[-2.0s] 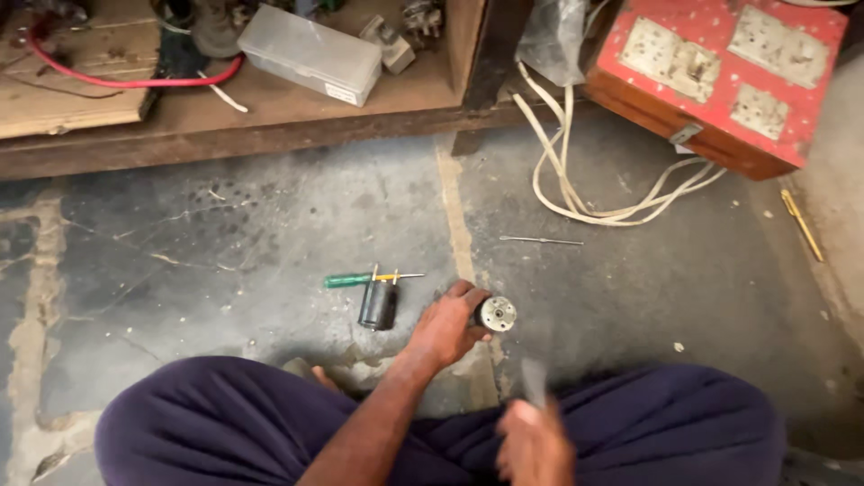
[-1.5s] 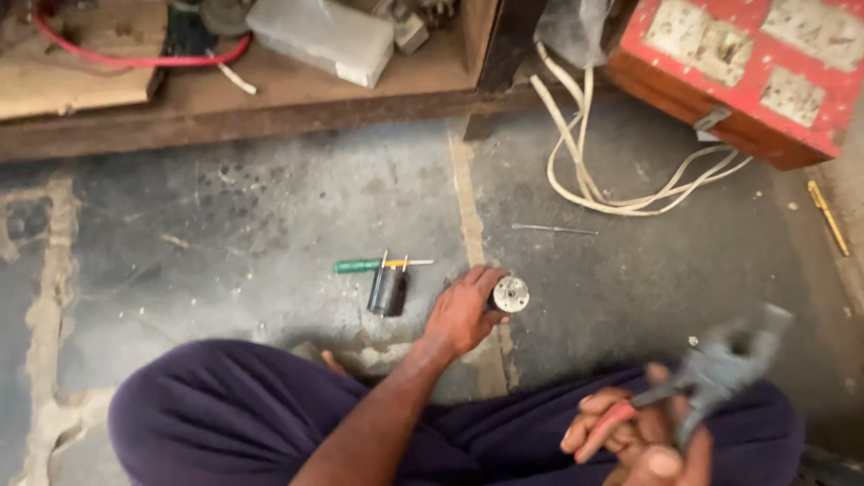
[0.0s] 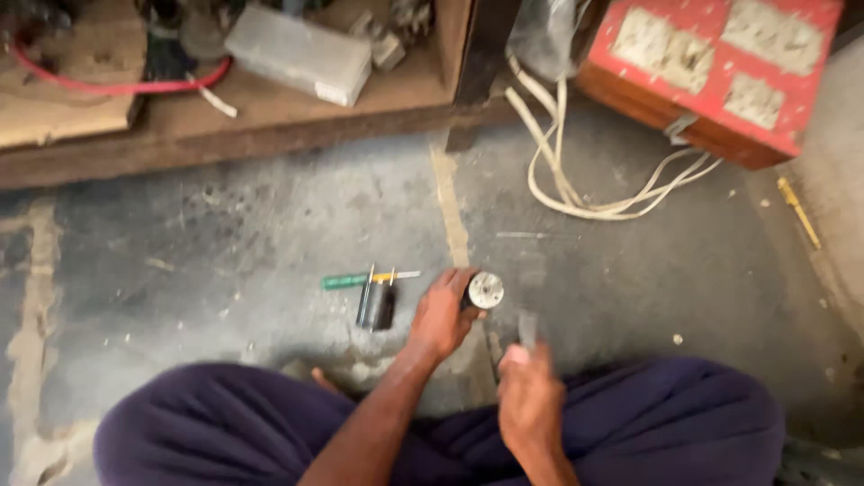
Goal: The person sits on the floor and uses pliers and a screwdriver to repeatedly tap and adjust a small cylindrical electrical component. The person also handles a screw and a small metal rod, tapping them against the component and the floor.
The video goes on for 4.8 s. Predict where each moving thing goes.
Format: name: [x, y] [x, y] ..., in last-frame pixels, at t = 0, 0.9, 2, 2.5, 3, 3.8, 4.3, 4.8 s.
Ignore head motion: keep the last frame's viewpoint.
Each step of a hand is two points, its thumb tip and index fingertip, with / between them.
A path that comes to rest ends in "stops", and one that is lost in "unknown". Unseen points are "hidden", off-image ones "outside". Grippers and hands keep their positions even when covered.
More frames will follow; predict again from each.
metal pliers with one red handle: [528, 335] [569, 304] stops
cylindrical component with round silver end plate: [483, 290] [485, 301] [485, 301] [513, 298] [494, 306] [493, 301] [491, 307] [492, 313]
long thin metal screw: [535, 235] [535, 235] [553, 295] [531, 288] [490, 278] [495, 272] [491, 281] [515, 301]
left hand: [481, 313]/[478, 270] [473, 323]/[494, 281] [475, 326]/[496, 286] [517, 306]/[520, 290] [501, 300]/[495, 294] [505, 294]/[498, 288] [502, 297]/[504, 289] [492, 311]/[505, 301]
right hand: [516, 354]/[509, 358] [562, 261]/[559, 234] [558, 297]/[559, 294] [551, 289]/[554, 293] [536, 324]/[553, 303] [541, 313]/[560, 302] [541, 311]/[559, 301] [535, 306]/[539, 286]

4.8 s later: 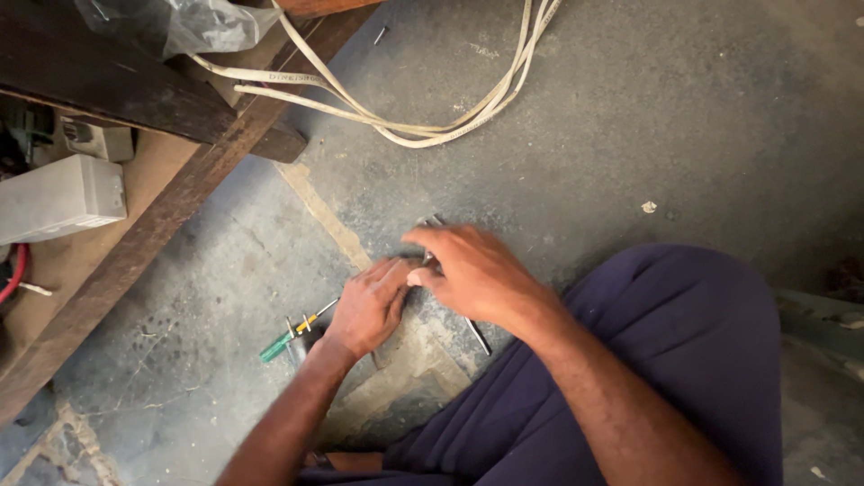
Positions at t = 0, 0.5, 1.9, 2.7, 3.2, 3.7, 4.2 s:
metal pliers with one red handle: [474, 328] [474, 328] [474, 328] [452, 249] [484, 250] [442, 280] [622, 282]
long thin metal screw: [424, 261] [424, 251] [415, 256] [406, 264] [415, 263] stops
left hand: [406, 285]/[415, 266] [413, 306]/[390, 269] [413, 284]/[403, 278] [407, 281]/[408, 271] [407, 284]/[408, 273] [408, 290]/[405, 284] [415, 292]/[410, 286]
right hand: [415, 272]/[416, 242] [409, 264]/[417, 256] [404, 267]/[414, 265] [471, 305]/[474, 245] [483, 307]/[457, 237] [462, 333]/[458, 256] [476, 332]/[552, 249]

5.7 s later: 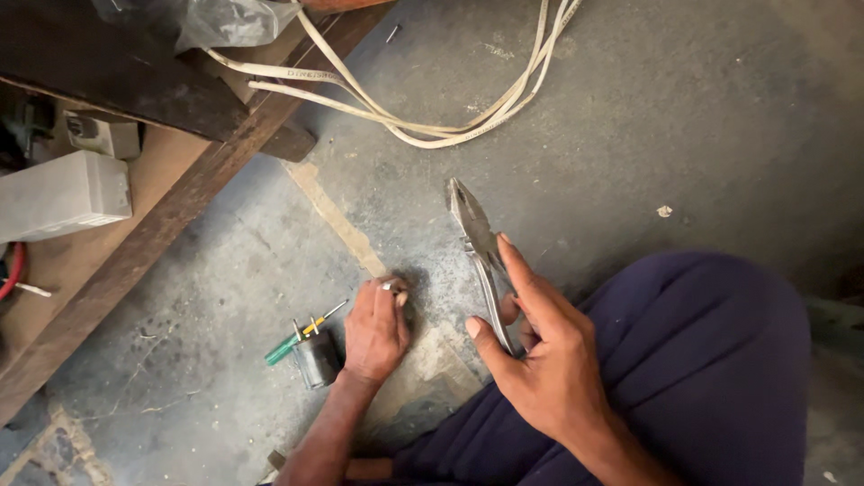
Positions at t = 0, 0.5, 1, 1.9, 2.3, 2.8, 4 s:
metal pliers with one red handle: [483, 263] [434, 288] [427, 299] [438, 299] [485, 265] [481, 269] [591, 313]
long thin metal screw: [391, 288] [398, 285] [401, 280] [406, 272] [381, 266] [390, 269] [416, 273]
right hand: [472, 323]/[505, 238] [454, 337]/[456, 262] [450, 346]/[429, 267] [463, 347]/[444, 267] [481, 323]/[506, 239] [485, 327]/[505, 241] [498, 342]/[533, 282]

